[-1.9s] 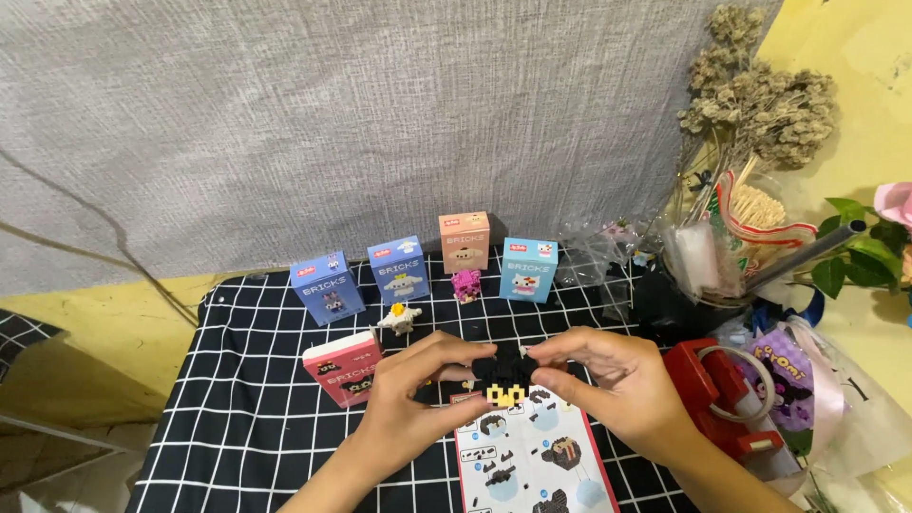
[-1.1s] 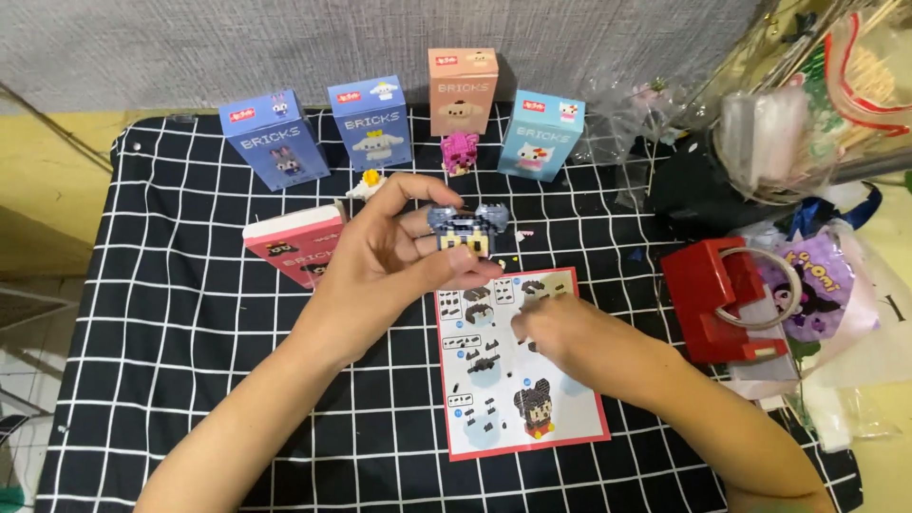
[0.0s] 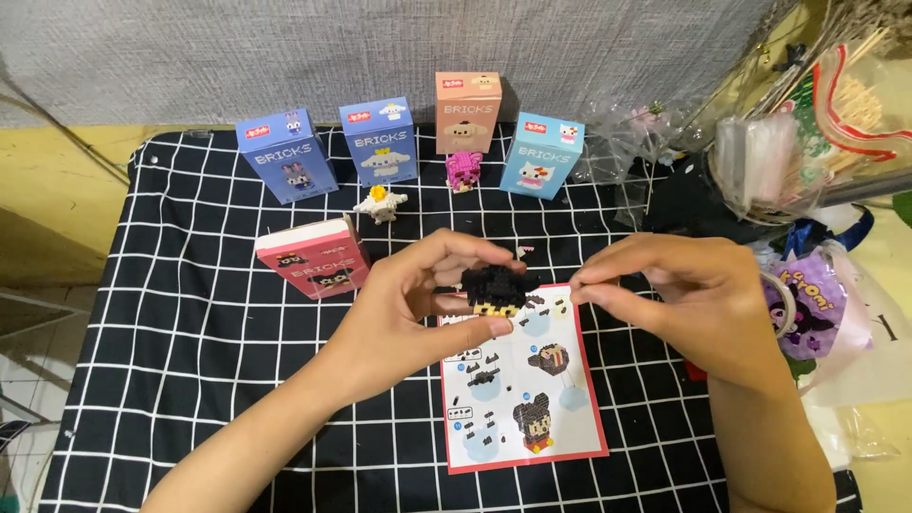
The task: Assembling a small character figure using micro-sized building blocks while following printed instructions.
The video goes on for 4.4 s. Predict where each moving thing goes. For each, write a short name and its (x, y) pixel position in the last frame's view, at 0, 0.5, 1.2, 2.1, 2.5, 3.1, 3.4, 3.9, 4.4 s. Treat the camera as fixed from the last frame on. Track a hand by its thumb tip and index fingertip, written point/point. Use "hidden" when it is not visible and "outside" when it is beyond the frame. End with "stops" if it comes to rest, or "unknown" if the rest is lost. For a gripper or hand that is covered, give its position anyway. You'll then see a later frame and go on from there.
black and yellow brick mouse head: (497, 291) (515, 318) (518, 324) (518, 327) (520, 331) (521, 334) (521, 332) (526, 337) (531, 327)
tiny black brick: (574, 291) (553, 301) (551, 313) (554, 318) (557, 322) (558, 324) (558, 323) (560, 327) hidden
left hand: (507, 328)/(508, 266) (524, 356)/(533, 296) (528, 362)/(539, 302) (526, 363)/(538, 304) (527, 367)/(541, 307) (528, 371)/(542, 308) (530, 368)/(542, 308) (532, 376)/(545, 312) (532, 368)/(540, 309)
right hand: (586, 296)/(582, 285) (570, 311)/(564, 299) (561, 319)/(555, 281) (568, 318)/(576, 315) (568, 324)/(583, 324) (569, 326)/(585, 328) (568, 324)/(579, 322) (573, 331)/(575, 320) (580, 332)/(578, 291)

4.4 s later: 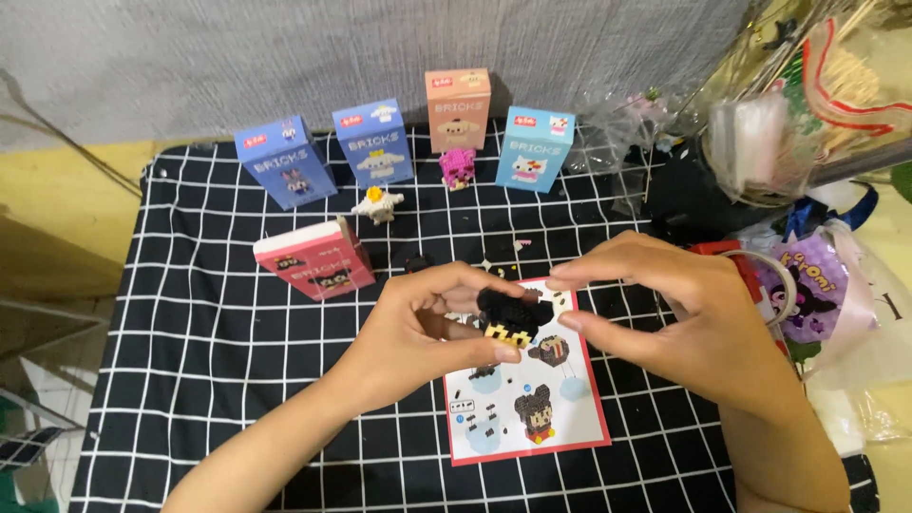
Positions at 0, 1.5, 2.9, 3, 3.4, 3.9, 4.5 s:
black and yellow brick mouse head: (512, 318) (511, 331) (479, 288) (481, 294) (508, 313) (503, 320) (505, 325)
tiny black brick: hidden hidden hidden hidden (562, 292) (530, 302) (533, 308)
left hand: (513, 357)/(520, 299) (514, 364)/(521, 309) (490, 324)/(484, 263) (493, 329)/(489, 270) (513, 349)/(517, 282) (514, 353)/(516, 291) (515, 360)/(518, 297)
right hand: (561, 321)/(555, 280) (547, 354)/(574, 305) (522, 377)/(534, 386) (513, 368)/(528, 373) (568, 297)/(564, 295) (549, 305)/(531, 300) (546, 315)/(539, 306)

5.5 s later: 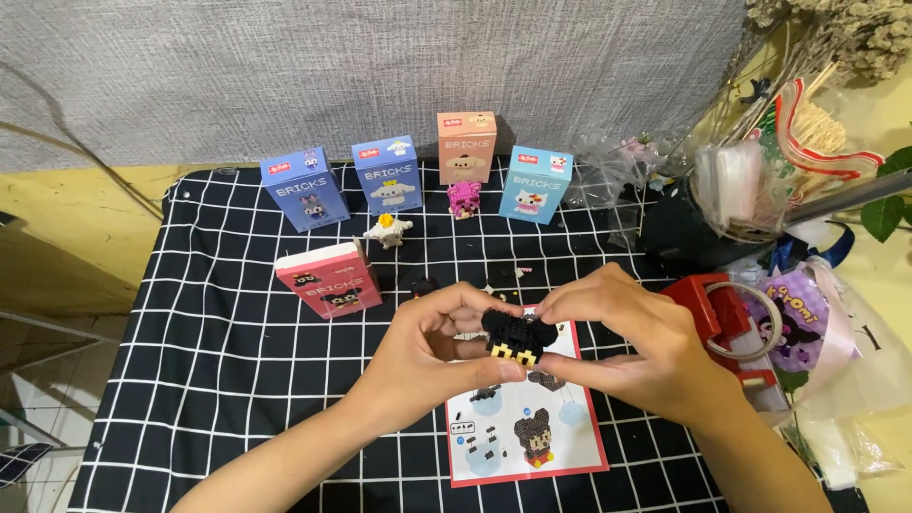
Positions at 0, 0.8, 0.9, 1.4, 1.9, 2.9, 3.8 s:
black and yellow brick mouse head: (517, 338) (522, 348) (522, 343) (511, 320) (511, 300) (519, 397) (449, 335)
left hand: (519, 373)/(517, 323) (527, 385)/(523, 332) (526, 378)/(522, 328) (520, 350)/(513, 307) (516, 334)/(511, 282) (507, 427)/(522, 375) (449, 361)/(443, 326)
right hand: (533, 363)/(550, 323) (534, 367)/(553, 330) (536, 364)/(553, 325) (528, 346)/(535, 296) (536, 314)/(528, 275) (562, 413)/(540, 405) (480, 388)/(479, 390)

